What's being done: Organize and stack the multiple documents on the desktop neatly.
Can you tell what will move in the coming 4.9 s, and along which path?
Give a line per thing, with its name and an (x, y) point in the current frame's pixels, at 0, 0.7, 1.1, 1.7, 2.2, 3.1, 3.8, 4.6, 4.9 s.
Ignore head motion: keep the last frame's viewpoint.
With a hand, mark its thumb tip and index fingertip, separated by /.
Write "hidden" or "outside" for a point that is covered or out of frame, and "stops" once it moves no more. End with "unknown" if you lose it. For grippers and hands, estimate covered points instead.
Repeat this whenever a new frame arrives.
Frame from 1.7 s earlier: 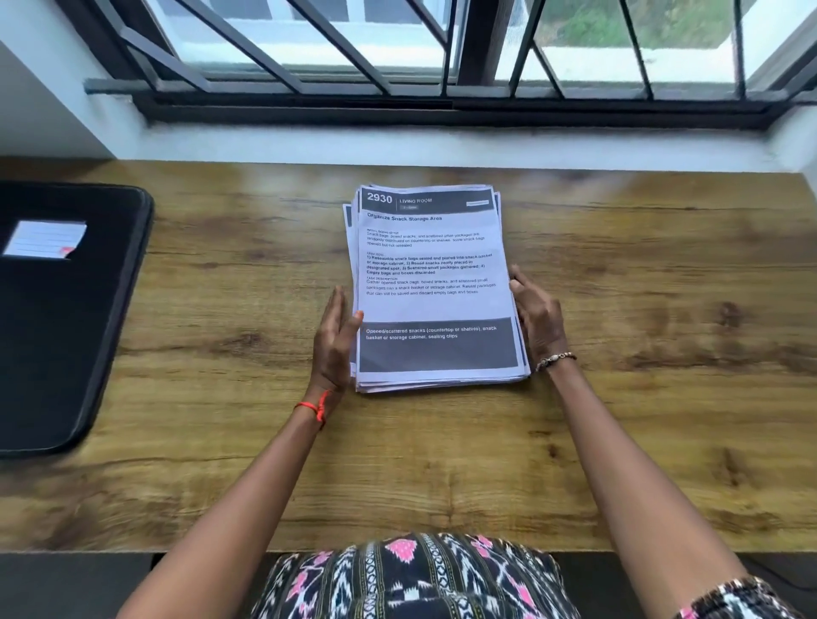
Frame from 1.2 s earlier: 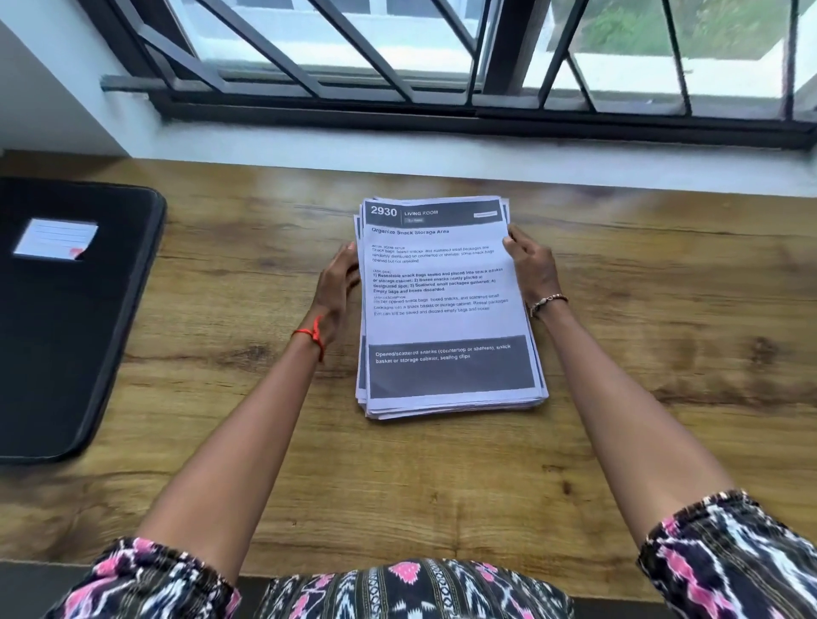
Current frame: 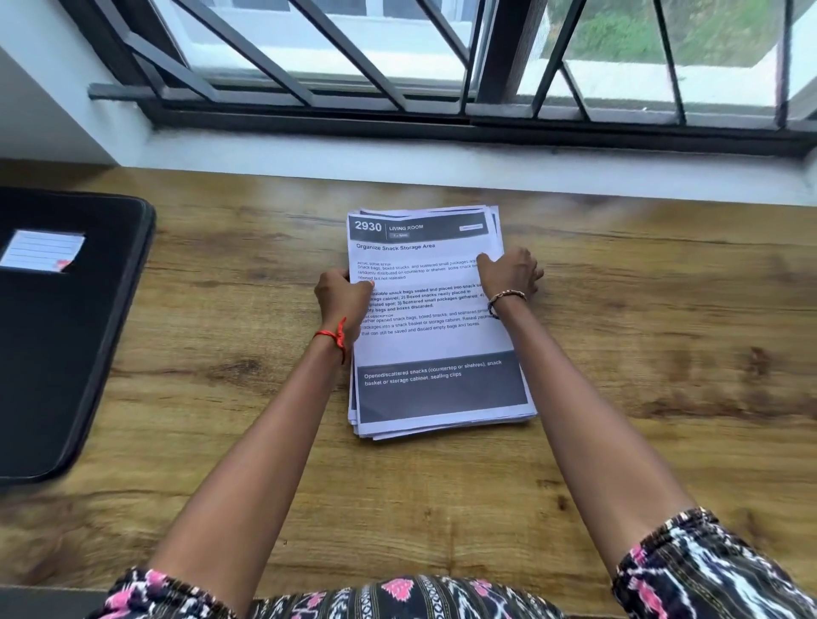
thick stack of printed documents: (434, 316) (400, 324) (353, 330) (303, 330) (302, 341) (347, 236) (416, 328) (417, 355) (417, 355)
printed sheets headed 2930: (433, 314) (401, 320) (355, 325) (306, 326) (305, 336) (351, 238) (418, 323) (419, 341) (419, 341)
left hand: (367, 285)/(369, 277) (340, 297)/(329, 269) (289, 297)/(286, 274) (236, 302)/(215, 291) (259, 326)/(260, 317) (299, 248)/(291, 222) (373, 313)/(376, 306) (404, 305)/(346, 251) (398, 312)/(351, 257)
right hand: (485, 255)/(503, 263) (452, 273)/(463, 271) (407, 297)/(437, 264) (359, 305)/(392, 277) (350, 322)/(350, 308) (407, 243)/(418, 247) (469, 295)/(484, 273) (450, 327)/(468, 280) (449, 325)/(474, 275)

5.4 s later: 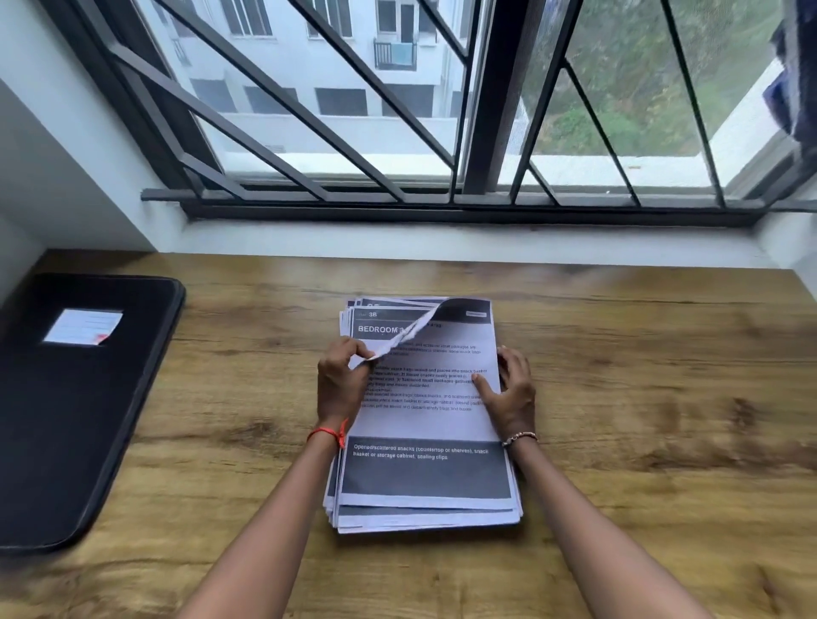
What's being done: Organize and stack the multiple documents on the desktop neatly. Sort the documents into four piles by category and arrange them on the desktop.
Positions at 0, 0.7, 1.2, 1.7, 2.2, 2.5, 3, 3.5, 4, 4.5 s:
printed sheets headed 2930: (425, 398) (434, 392) (474, 402) (447, 429) (468, 415) (486, 403) (641, 382) (716, 394) (744, 394) (748, 392)
left hand: (374, 358)/(371, 356) (383, 366)/(352, 333) (372, 355)/(353, 355) (394, 374)/(371, 360) (406, 382)/(403, 353) (422, 375)/(444, 349) (571, 359)/(595, 339) (653, 380)/(659, 383) (625, 370)/(617, 352) (501, 368)/(513, 353)
right hand: (474, 378)/(493, 356) (502, 370)/(501, 368) (550, 378)/(537, 359) (501, 386)/(497, 376) (521, 373)/(525, 367) (547, 393)/(545, 380) (711, 375)/(713, 353) (795, 382)/(799, 361) (698, 339)/(717, 317) (650, 371)/(677, 352)

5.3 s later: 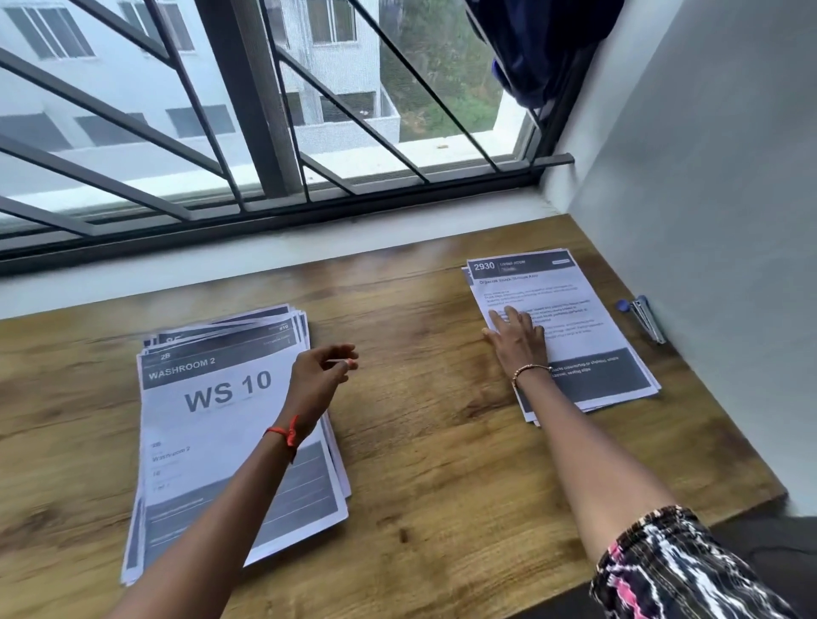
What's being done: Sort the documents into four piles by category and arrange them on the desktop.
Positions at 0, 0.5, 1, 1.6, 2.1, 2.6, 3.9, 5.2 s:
WS 10 sheet: (236, 435) (236, 435) (236, 435) (236, 435) (282, 420) (259, 427) (55, 477) (55, 477)
sheets headed WS 08: hidden hidden hidden hidden (163, 465) (163, 465) (163, 465) (241, 427)
left hand: (350, 361)/(352, 345) (367, 355)/(370, 338) (262, 375)/(269, 355) (213, 451)/(136, 407) (155, 458)/(134, 413) (171, 449)/(152, 409) (159, 450)/(151, 409) (158, 449)/(151, 411)
right hand: (486, 328)/(493, 310) (494, 335)/(497, 311) (340, 369)/(347, 347) (273, 412)/(297, 351) (296, 405)/(299, 367) (257, 427)/(253, 387) (294, 389)/(314, 349) (276, 393)/(271, 355)

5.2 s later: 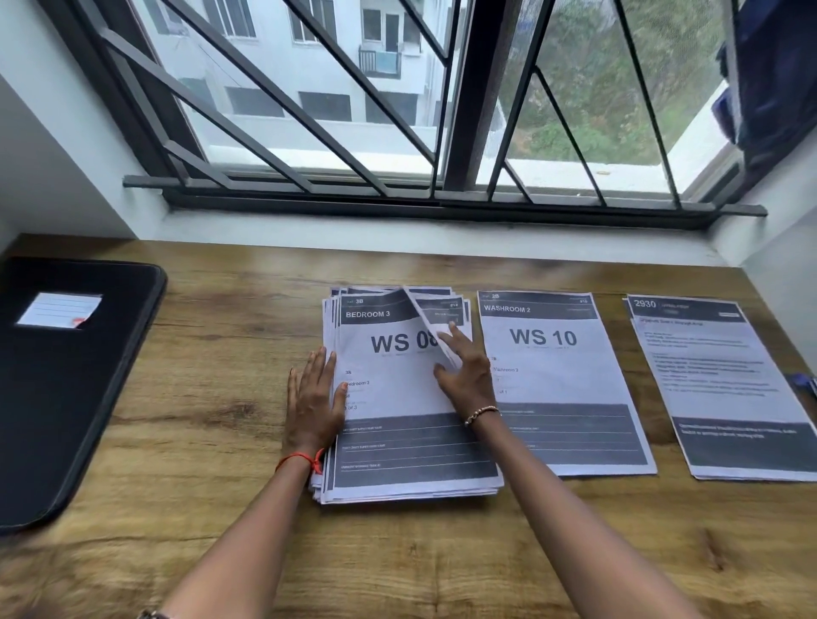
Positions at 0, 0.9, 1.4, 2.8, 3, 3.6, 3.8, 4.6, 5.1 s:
sheets headed WS 08: (408, 385) (409, 386) (410, 386) (410, 384) (425, 373) (592, 387) (582, 380) (562, 377) (562, 377)
printed sheet headed 85: hidden hidden hidden hidden hidden (400, 383) (400, 383) (407, 390) (355, 387)
left hand: (343, 384)/(331, 350) (342, 384)/(329, 350) (341, 384)/(329, 351) (339, 381)/(329, 350) (339, 380)/(332, 350) (344, 385)/(333, 353) (346, 385)/(334, 353) (354, 385)/(336, 355) (304, 372)/(281, 338)
right hand: (440, 365)/(441, 330) (438, 367)/(445, 333) (437, 355)/(439, 321) (447, 358)/(440, 350) (467, 352)/(466, 339) (626, 369)/(627, 357) (615, 361)/(613, 344) (462, 362)/(478, 353) (411, 339)/(411, 343)

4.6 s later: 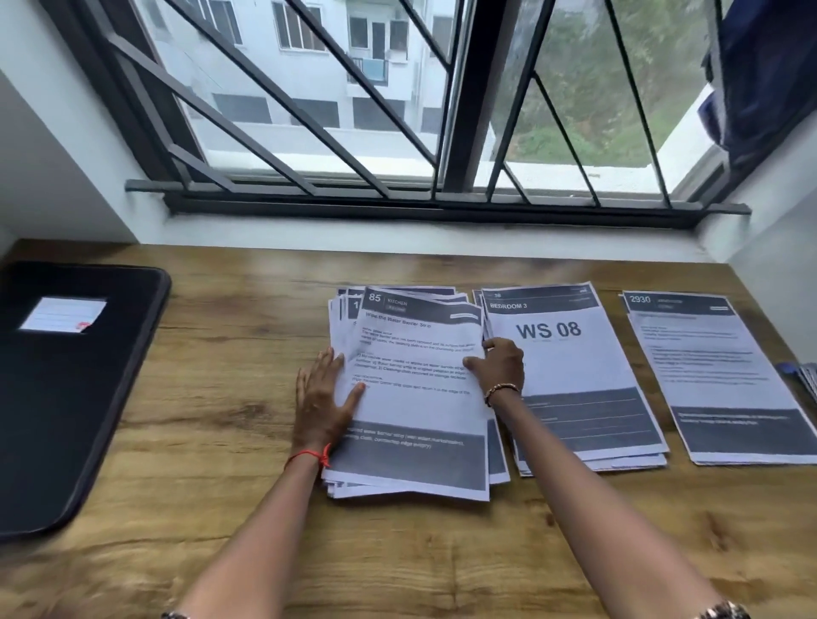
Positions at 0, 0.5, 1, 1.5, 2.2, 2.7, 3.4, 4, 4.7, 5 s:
printed sheet headed 85: (414, 387) (364, 384) (227, 387) (215, 387) stops
printed sheet headed 1563: hidden (369, 392) (369, 392) (369, 392) (369, 392) (378, 384) (386, 384) (392, 383) (381, 382) (393, 387)
left hand: (364, 382)/(343, 354) (313, 370)/(288, 338) (167, 370)/(170, 344) (274, 355)/(251, 320) (382, 361)/(350, 306) (368, 363)/(382, 310) (361, 357)/(374, 304) (369, 358)/(366, 304) (355, 362)/(394, 314) (370, 360)/(378, 339)
right hand: (467, 358)/(482, 350) (418, 336)/(417, 340) (283, 391)/(294, 356) (395, 343)/(398, 331) (423, 374)/(469, 353) (456, 377)/(480, 359) (421, 378)/(443, 353) (424, 378)/(447, 366) stops

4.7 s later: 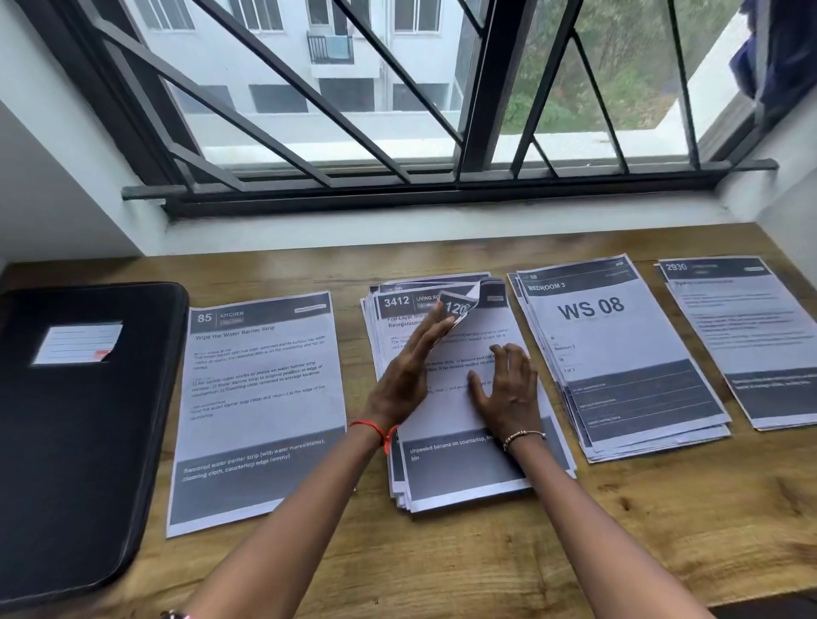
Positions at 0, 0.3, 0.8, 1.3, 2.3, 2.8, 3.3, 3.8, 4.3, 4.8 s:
printed sheet headed 1563: (466, 388) (467, 389) (466, 383) (464, 383) (475, 336) (280, 392) (261, 405) stops
printed sheet headed 2732: (452, 423) (452, 423) (452, 423) (452, 423) (452, 423) (452, 423) (452, 423) (452, 423) (467, 408) (470, 395)
left hand: (406, 363)/(447, 309) (420, 359)/(426, 336) (392, 344)/(393, 334) (401, 345)/(382, 336) (394, 330)/(375, 314) (227, 401)/(209, 357) (272, 383)/(260, 357) (419, 362)/(383, 320) (415, 378)/(426, 323) (418, 368)/(407, 319)
right hand: (475, 371)/(495, 353) (475, 371)/(494, 355) (475, 372)/(493, 359) (489, 368)/(511, 360) (551, 330)/(545, 331) (355, 355)/(350, 352) (383, 344)/(381, 333) (478, 371)/(503, 339) (468, 368)/(494, 344) (470, 375)/(490, 354)

